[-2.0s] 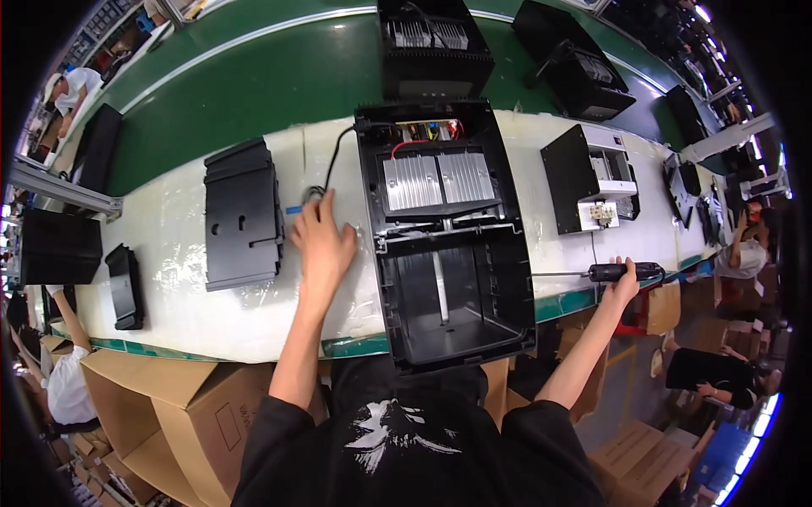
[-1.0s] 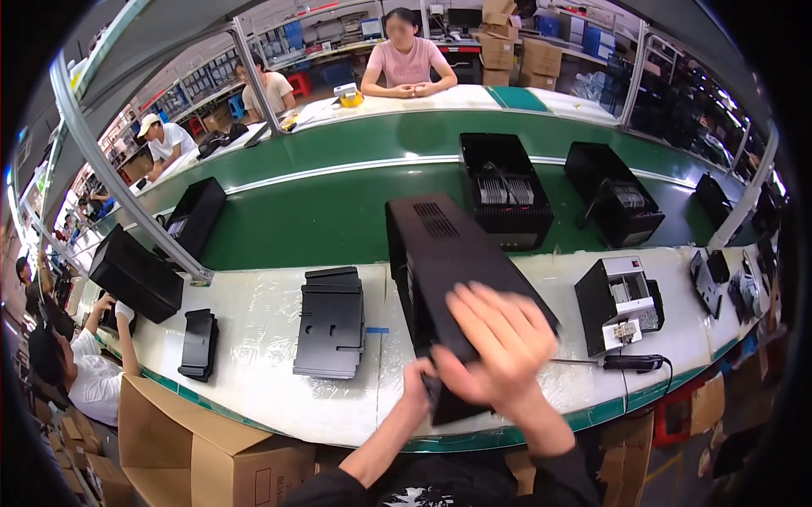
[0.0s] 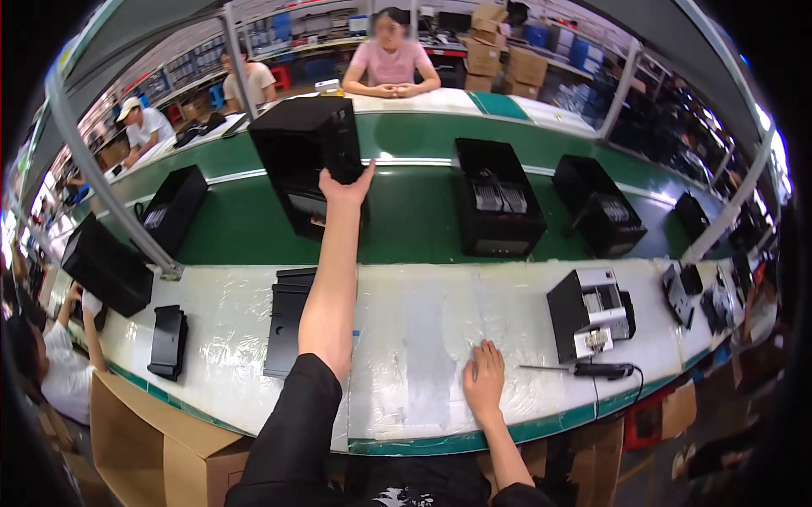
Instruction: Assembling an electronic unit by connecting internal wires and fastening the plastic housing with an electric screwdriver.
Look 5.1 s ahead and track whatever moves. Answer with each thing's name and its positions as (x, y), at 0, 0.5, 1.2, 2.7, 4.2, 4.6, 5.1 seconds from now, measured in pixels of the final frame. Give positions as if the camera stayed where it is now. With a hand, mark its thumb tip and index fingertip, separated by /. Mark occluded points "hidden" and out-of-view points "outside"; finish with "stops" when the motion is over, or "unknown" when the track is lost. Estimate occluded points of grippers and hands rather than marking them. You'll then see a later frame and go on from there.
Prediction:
black plastic housing with heat sinks and cord: (308, 162) (460, 208) stops
black plastic housing with heat sinks and cord: (497, 196) (497, 196) (513, 214) (434, 349) stops
left hand: (327, 167)/(343, 150) (468, 201)/(461, 208) (478, 203)/(473, 215) (479, 431)/(478, 419) (475, 441)/(479, 430) stops
right hand: (474, 360)/(481, 344) (473, 367)/(480, 351) (471, 364)/(480, 348) (485, 348)/(449, 346) (500, 443)/(505, 445) (502, 439)/(507, 438) (503, 438)/(508, 437)

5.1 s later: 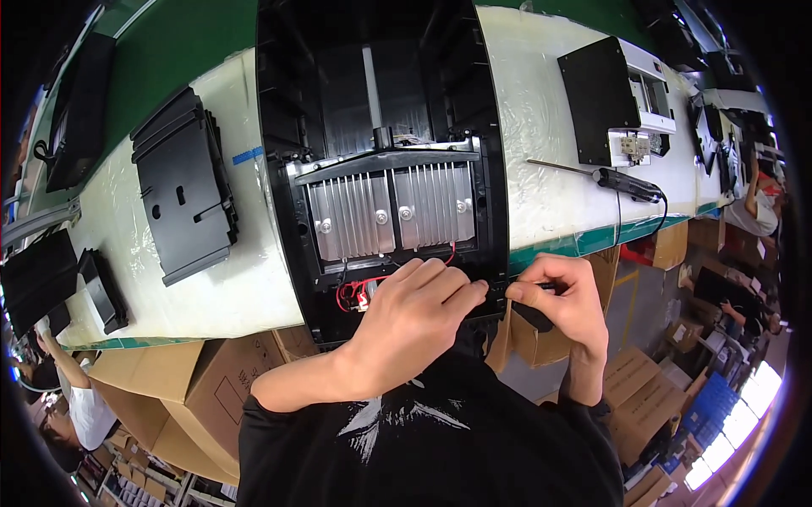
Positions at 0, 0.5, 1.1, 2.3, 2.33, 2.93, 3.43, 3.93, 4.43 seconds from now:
black electric screwdriver: (627, 185) (627, 185) (627, 185) (627, 185) (627, 185) (627, 185) (627, 185) (627, 185) (614, 171)
black plastic divider panel: (181, 190) (181, 190) (186, 186) (373, 25) (371, 28) (317, 114) (353, 126) (392, 131) (392, 131)
left hand: (466, 304)/(477, 288) (462, 308)/(480, 287) (227, 187)/(151, 171) (292, 175)/(269, 122) (292, 176)/(269, 123) (290, 177)/(267, 119) (291, 180)/(257, 122) (286, 181)/(260, 128) (280, 192)/(254, 133)
right hand: (513, 292)/(519, 290) (510, 285)/(516, 281) (537, 223)/(533, 217) (471, 66)/(465, 4) (471, 66)/(465, 3) (415, 105)/(378, 63) (447, 118)/(408, 88) (642, 142)/(648, 129) (627, 166)/(637, 187)

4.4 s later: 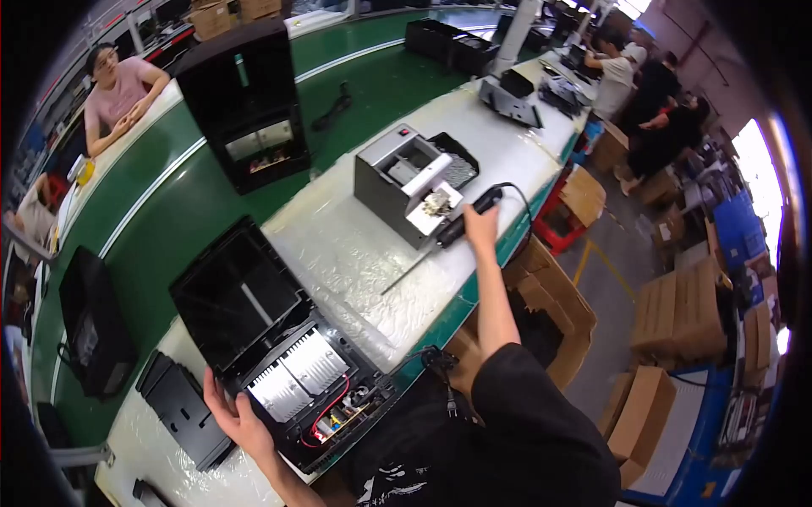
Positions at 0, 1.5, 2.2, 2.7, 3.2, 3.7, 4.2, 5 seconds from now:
black electric screwdriver: (469, 217) (454, 88) (588, 332) (451, 425) (440, 407) (449, 399) (503, 375) (533, 146)
left hand: (242, 397)/(209, 369) (280, 422)/(230, 396) (280, 414)/(231, 385) (280, 414)/(233, 384) (281, 414)/(234, 384) (280, 416)/(234, 384) (281, 417)/(234, 385) (280, 422)/(232, 391)
right hand: (468, 207)/(494, 208) (466, 46)/(438, 56) (726, 280)/(676, 244) (545, 491)/(455, 416) (527, 486)/(436, 383) (526, 466)/(436, 375) (601, 424)/(537, 309) (599, 129)/(546, 93)

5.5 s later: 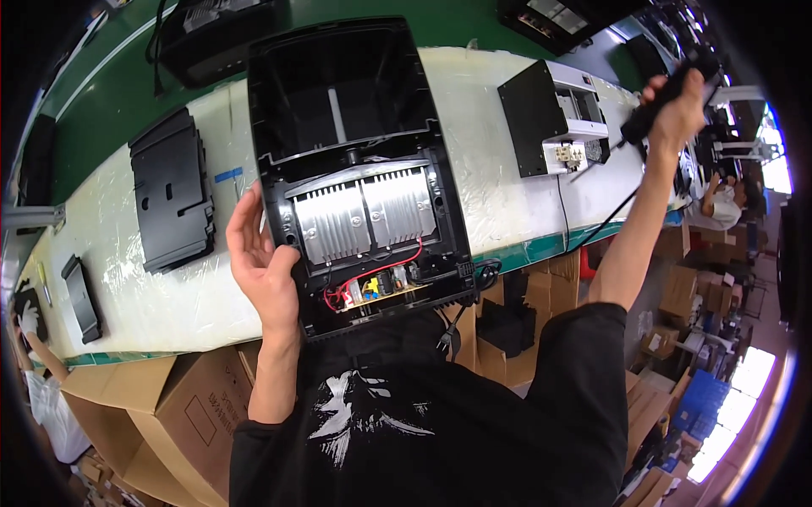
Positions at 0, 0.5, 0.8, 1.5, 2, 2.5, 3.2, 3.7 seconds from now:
black plastic housing with heat sinks and cord: (355, 175) (355, 175) (355, 175) (355, 175) (355, 175) (355, 175) (358, 194) (417, 219)
black electric screwdriver: (669, 98) (719, 341) (601, 428) (428, 426) (361, 426) (352, 432) (682, 349) (578, 280)
black plastic divider panel: (349, 148) (349, 148) (349, 148) (349, 148) (349, 148) (349, 148) (371, 172) (428, 223)
left hand: (289, 250)/(251, 191) (316, 251)/(283, 197) (323, 246)/(290, 193) (317, 251)/(285, 196) (322, 247)/(290, 203) (322, 244)/(285, 199) (279, 167)/(325, 115) (468, 146)/(492, 162)

